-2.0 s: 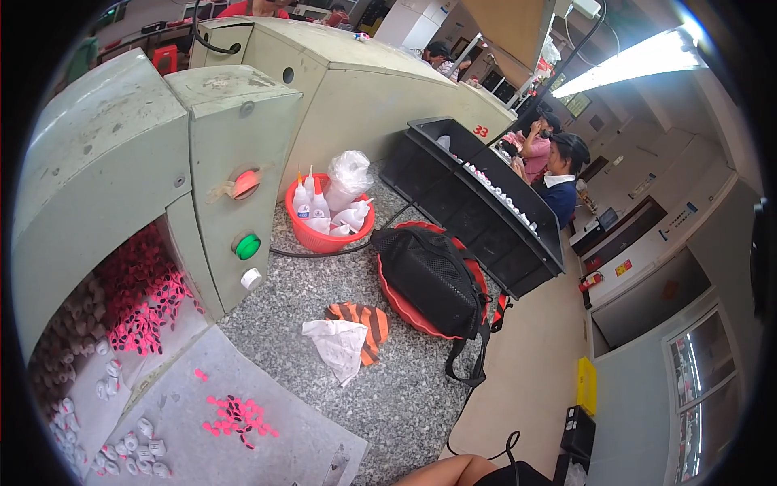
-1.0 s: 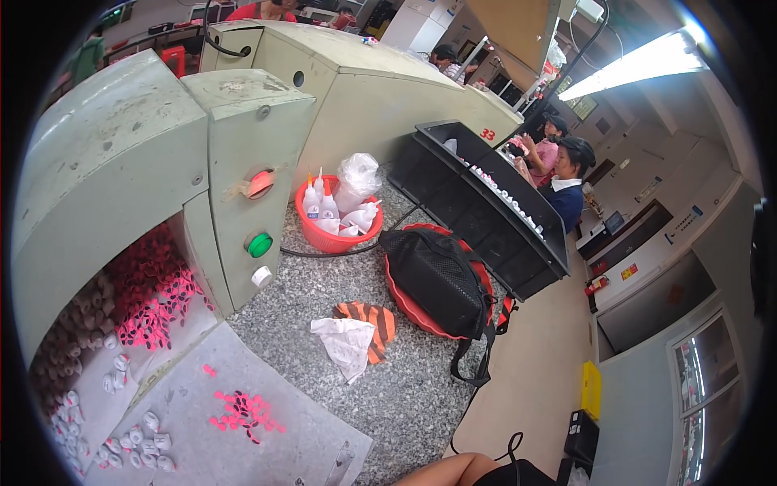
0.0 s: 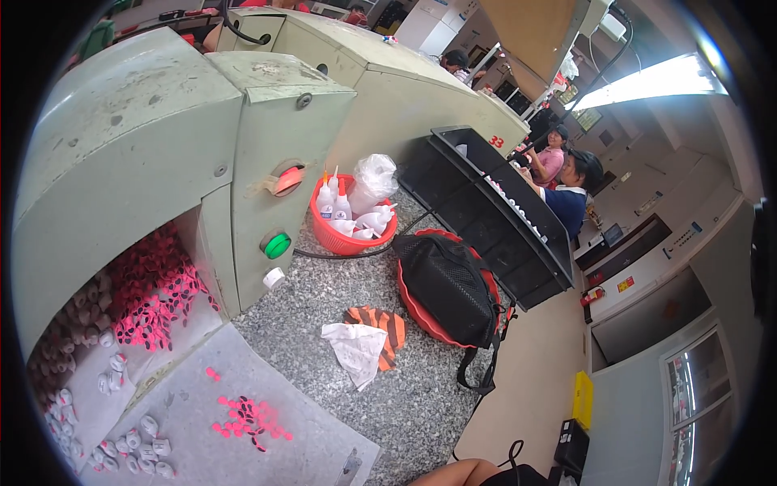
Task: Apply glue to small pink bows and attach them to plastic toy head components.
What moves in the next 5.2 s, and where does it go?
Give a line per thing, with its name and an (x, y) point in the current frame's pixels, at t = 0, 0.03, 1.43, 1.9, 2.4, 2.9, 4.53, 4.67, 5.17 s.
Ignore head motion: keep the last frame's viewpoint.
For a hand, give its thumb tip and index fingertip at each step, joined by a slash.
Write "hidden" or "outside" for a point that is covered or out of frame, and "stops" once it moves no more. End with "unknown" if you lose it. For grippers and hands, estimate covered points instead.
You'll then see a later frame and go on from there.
white toy head: (164, 469) (164, 469) (164, 469) (164, 469) (164, 469) (164, 469) outside outside outside

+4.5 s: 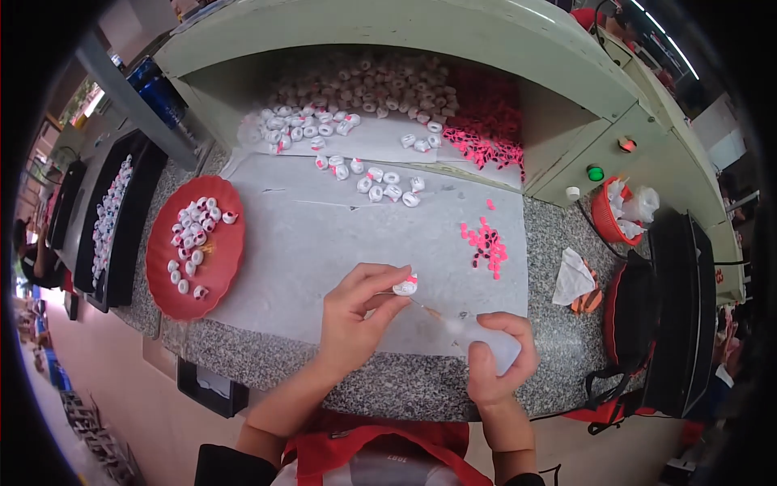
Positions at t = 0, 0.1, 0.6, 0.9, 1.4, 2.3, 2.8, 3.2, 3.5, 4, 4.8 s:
translucent glue bottle: (483, 343) (477, 349) (475, 347) (475, 346) (470, 349) (477, 347) (481, 343) (530, 270) (462, 265) (487, 315) (484, 325)
white toy head: (406, 286) (407, 289) (405, 290) (405, 291) (403, 290) (401, 289) (406, 291) (398, 288) (391, 297) (421, 289) (438, 298)
small pink and black bow: hidden hidden hidden hidden hidden hidden hidden hidden hidden (440, 295) (434, 311)
left hand: (402, 300)/(401, 269) (402, 305)/(401, 274) (404, 302)/(397, 275) (401, 304)/(396, 277) (398, 303)/(395, 278) (398, 306)/(393, 275) (403, 307)/(397, 276) (396, 306)/(390, 278) (390, 310)/(388, 284) (419, 307)/(417, 276) (428, 326)/(437, 290)
right hand: (478, 341)/(487, 315) (464, 346)/(477, 324) (457, 340)/(474, 319) (453, 340)/(469, 321) (456, 343)/(463, 326) (462, 340)/(471, 323) (466, 338)/(476, 316) (531, 268)/(529, 257) (463, 262)/(478, 261) (447, 304)/(451, 295) (444, 319)/(451, 312)

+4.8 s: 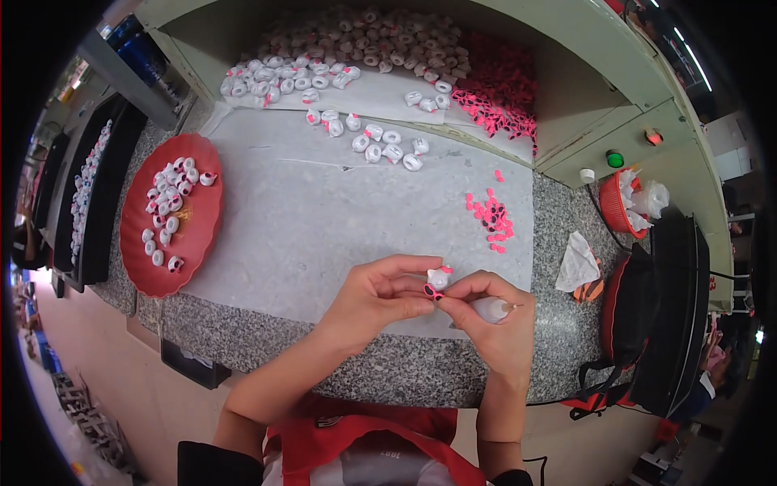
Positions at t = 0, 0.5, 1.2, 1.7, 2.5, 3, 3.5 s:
translucent glue bottle: (488, 311) (498, 307) (476, 300) (480, 303) (475, 312) (467, 298) (484, 286)
white toy head: (438, 277) (435, 286) (423, 284) (398, 276) (401, 289) (381, 286) (404, 289)
small pink and black bow: (432, 292) (446, 298) (430, 284) (403, 277) hidden hidden hidden
left hand: (426, 307)/(436, 267) (423, 297)/(439, 270) (418, 298)/(428, 270) (385, 280)/(388, 251) (379, 277)/(382, 256) (368, 293)/(365, 277) (401, 298)/(396, 282)
right hand: (443, 301)/(452, 293) (458, 305)/(465, 296) (434, 296)/(443, 280) (417, 288)/(425, 282) (414, 304)/(421, 290) (400, 298)/(407, 292) (418, 293)/(422, 285)

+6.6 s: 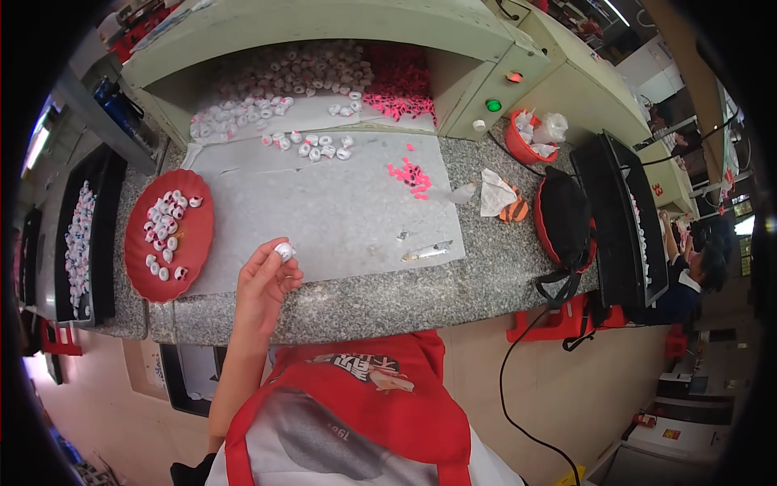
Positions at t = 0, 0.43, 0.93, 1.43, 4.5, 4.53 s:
white toy head: (284, 252) (252, 253) (379, 220) (377, 249) hidden hidden
left hand: (267, 256)/(278, 243) (240, 255)/(250, 242) (372, 220)/(378, 211) (367, 254)/(367, 231) (128, 379)/(147, 411) (140, 346)/(156, 384)

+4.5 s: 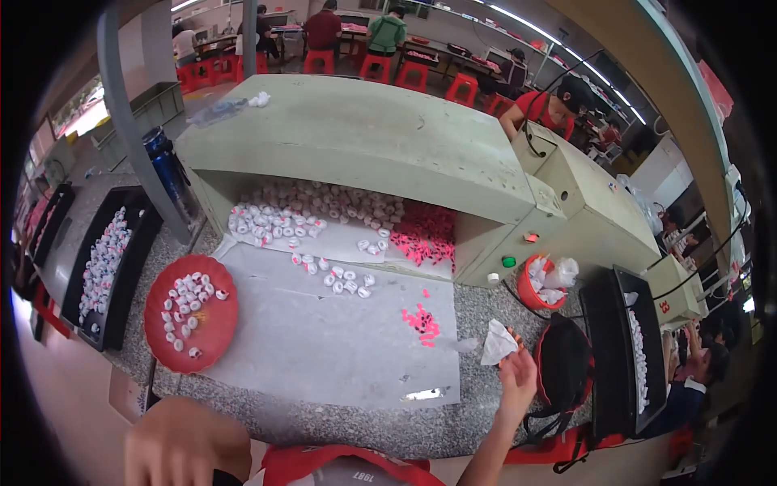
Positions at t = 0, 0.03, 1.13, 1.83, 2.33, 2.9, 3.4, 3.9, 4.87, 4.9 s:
translucent glue bottle: (466, 345) (466, 345) (411, 400) (408, 398) (408, 401) (408, 405) (410, 405) (410, 409) (396, 313) (399, 314)
white toy head: (363, 292) (363, 292) (361, 343) (355, 339) (352, 338) (353, 339) (351, 342) (352, 345) (340, 333) (343, 332)
left hand: outside (160, 467)/outside (363, 357)/(355, 325) (357, 353)/(351, 326) (354, 352)/(348, 325) (350, 356)/(346, 327) (350, 359)/(346, 328) (351, 362)/(347, 330) (341, 347)/(337, 322) (342, 346)/(339, 323)
right hand: (500, 361)/(518, 345) (484, 362)/(506, 347) (401, 401)/(414, 378) (394, 394)/(405, 375) (393, 394)/(402, 378) (391, 397)/(401, 382) (394, 396)/(405, 381) (393, 400)/(402, 384) (391, 319)/(399, 311) (391, 320)/(400, 312)

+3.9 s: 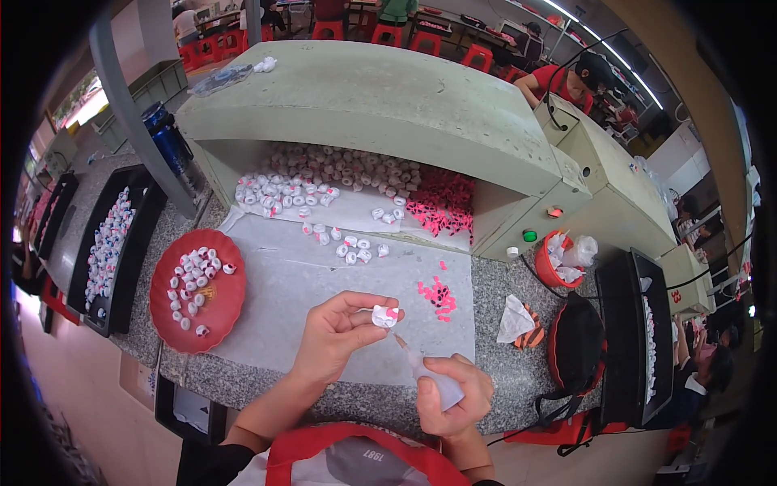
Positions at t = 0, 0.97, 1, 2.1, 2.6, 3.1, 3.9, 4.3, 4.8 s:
translucent glue bottle: (438, 385) (428, 289) (430, 290) (437, 323) (435, 321) (433, 331) (438, 328) (443, 328) (435, 333)
white toy head: (385, 316) (370, 305) (372, 304) (388, 305) (392, 309) (391, 303) (387, 313) (395, 312) (397, 326)
left hand: (382, 333)/(381, 300) (372, 318)/(370, 293) (374, 318)/(372, 293) (386, 320)/(388, 294) (388, 318)/(394, 298) (387, 315)/(389, 292) (386, 324)/(391, 302) (384, 314)/(393, 298) (391, 332)/(390, 311)
right hand: (423, 375)/(434, 359) (422, 294)/(431, 287) (423, 296)/(432, 287) (400, 314)/(407, 307) (397, 322)/(404, 304) (400, 315)/(418, 305) (398, 325)/(403, 313) (403, 324)/(409, 309) (399, 337)/(409, 320)

